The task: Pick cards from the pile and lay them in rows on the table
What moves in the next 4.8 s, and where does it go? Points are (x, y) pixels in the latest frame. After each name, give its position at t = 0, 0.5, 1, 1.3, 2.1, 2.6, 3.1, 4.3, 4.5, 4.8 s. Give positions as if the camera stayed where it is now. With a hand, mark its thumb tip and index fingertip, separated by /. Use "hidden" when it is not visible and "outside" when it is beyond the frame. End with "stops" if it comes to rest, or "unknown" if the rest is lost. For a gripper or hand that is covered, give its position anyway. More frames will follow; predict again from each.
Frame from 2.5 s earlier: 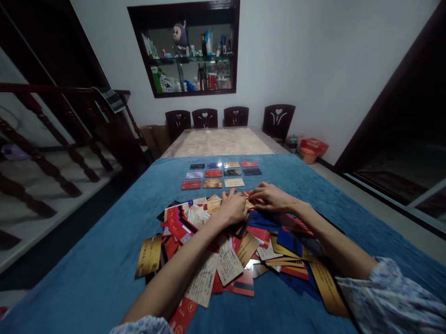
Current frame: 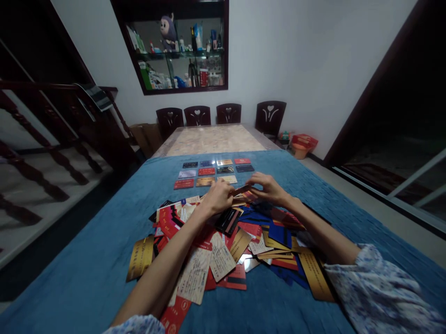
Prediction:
gold card with dark print: (242, 189) (243, 186) (241, 186) (240, 183) (240, 191) (240, 191) (239, 192) (237, 184) (234, 179) (230, 172)
left hand: (230, 195)/(234, 199) (233, 194)/(238, 197) (231, 192)/(243, 189) (232, 189)/(237, 182) (226, 193)/(234, 184) (225, 193)/(231, 187) (227, 195)/(232, 187) (227, 192)/(228, 187) (225, 187)/(226, 182) (222, 178)/(222, 175)
right hand: (248, 188)/(246, 190) (246, 187)/(241, 182) (246, 190)/(243, 191) (249, 187)/(245, 186) (247, 187)/(242, 184) (247, 197)/(240, 185) (247, 195)/(241, 182) (245, 191)/(240, 182) (242, 185)/(240, 178) (238, 177)/(236, 172)

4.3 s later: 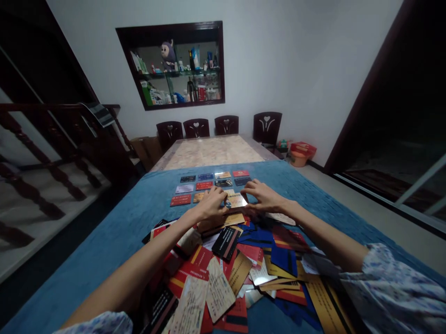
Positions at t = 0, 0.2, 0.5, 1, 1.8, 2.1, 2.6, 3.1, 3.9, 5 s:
gold card with dark print: (236, 200) (232, 195) (228, 186) (225, 176) stops
left hand: (226, 209)/(227, 203) (224, 203)/(224, 198) (220, 194)/(220, 190) (216, 182)/(218, 180) (216, 179)/(218, 179) (217, 179)/(217, 180) (217, 180)/(218, 179) (216, 179)/(219, 178) (214, 180)/(217, 181) (209, 217)/(211, 219)
right hand: (244, 207)/(240, 197) (241, 200)/(239, 193) (237, 192)/(235, 187) (232, 181)/(231, 178) (231, 178)/(229, 177) (231, 177)/(229, 177) (228, 176)/(226, 176) (229, 177)/(226, 173) (236, 177)/(236, 179) (234, 207)/(233, 209)

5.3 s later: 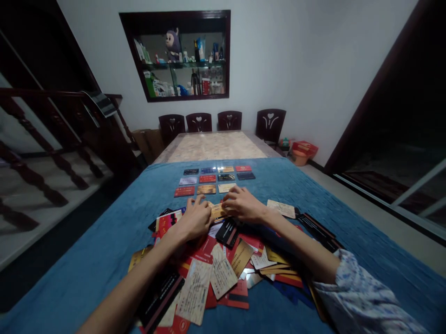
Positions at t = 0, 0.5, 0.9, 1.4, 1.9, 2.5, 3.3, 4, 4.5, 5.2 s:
gold card with dark print: (217, 212) (219, 213) (220, 213) (220, 210) (220, 205) (219, 207) (220, 206) (222, 205) (224, 202) (226, 188)
left hand: (214, 218)/(211, 219) (217, 221)/(214, 221) (220, 218)/(218, 222) (211, 211)/(215, 216) (208, 210)/(218, 208) (208, 209)/(212, 203) (214, 215)/(214, 204) (213, 214)/(216, 202) (215, 211)/(217, 202) (218, 196)/(218, 191)
right hand: (225, 213)/(223, 209) (226, 221)/(223, 217) (228, 219)/(224, 218) (231, 210)/(222, 208) (230, 207)/(220, 200) (231, 208)/(221, 197) (231, 206)/(223, 195) (231, 207)/(226, 198) (232, 211)/(230, 198) (236, 196)/(234, 189)

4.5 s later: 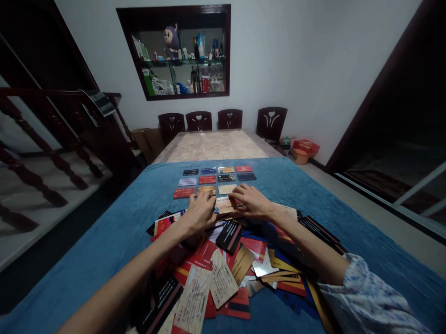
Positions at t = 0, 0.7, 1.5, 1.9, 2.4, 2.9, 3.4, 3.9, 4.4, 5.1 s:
gold card with dark print: (224, 204) (226, 189) (225, 171) (225, 165) (226, 166) (226, 167) (225, 169) (225, 168) (226, 168) (229, 168)
left hand: (215, 214)/(217, 204) (217, 199)/(218, 193) (219, 178)/(220, 176) (219, 173)/(219, 171) (220, 172)/(219, 171) (220, 173)/(220, 173) (221, 175)/(219, 174) (219, 174)/(219, 174) (219, 174)/(220, 173) (226, 165)/(229, 165)
right hand: (233, 214)/(230, 200) (236, 198)/(235, 191) (234, 178)/(233, 175) (232, 172)/(231, 169) (232, 171)/(231, 168) (232, 173)/(232, 171) (232, 171)/(231, 171) (233, 171)/(233, 172) (234, 172)/(232, 171) (243, 163)/(242, 166)

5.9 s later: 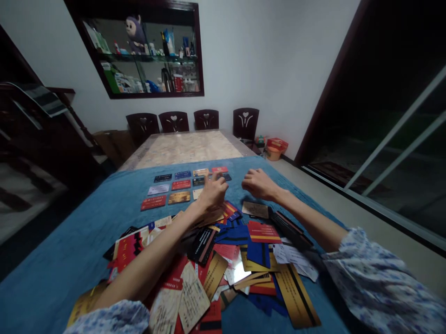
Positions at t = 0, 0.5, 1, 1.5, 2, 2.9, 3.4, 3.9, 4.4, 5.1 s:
cream card with printed text: (256, 210) (256, 210) (255, 210) (255, 211) (255, 209) (255, 204) (253, 202) (253, 202) (254, 201) (242, 196)
left hand: (223, 190)/(228, 192) (244, 208)/(248, 210) (246, 218)/(250, 213) (243, 216)/(247, 217) (247, 213)/(245, 218) (239, 204)/(247, 202) (238, 206)/(244, 202) (239, 206)/(244, 201) (242, 207)/(245, 198) (232, 205)/(233, 197)
right hand: (244, 187)/(245, 190) (258, 205)/(258, 206) (261, 217)/(260, 214) (262, 218)/(261, 217) (263, 215)/(261, 215) (264, 205)/(258, 199) (264, 202)/(260, 198) (265, 208)/(259, 195) (263, 206)/(258, 194) (250, 203)/(246, 193)

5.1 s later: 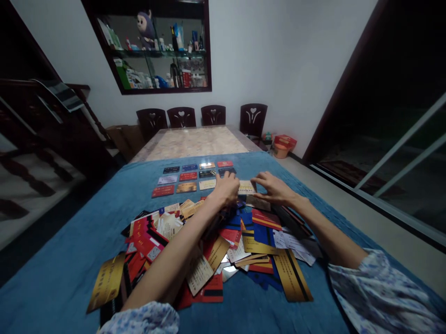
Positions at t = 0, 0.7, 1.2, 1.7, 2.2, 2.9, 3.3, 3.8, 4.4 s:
cream card with printed text: (245, 187) (218, 182) (209, 181) stops
left hand: (236, 195)/(237, 188) (210, 189)/(209, 187) (202, 188)/(202, 188) (200, 190)/(200, 190) (201, 190)/(202, 189) (202, 187)/(204, 185) (203, 189)/(207, 187) (214, 194)/(218, 191) (245, 209)/(250, 208)
right hand: (253, 194)/(249, 185) (227, 189)/(226, 184) (218, 189)/(218, 184) (217, 189)/(217, 186) (218, 188)/(216, 186) (217, 184)/(216, 182) (230, 185)/(225, 183) (245, 190)/(246, 194) (270, 209)/(268, 210)

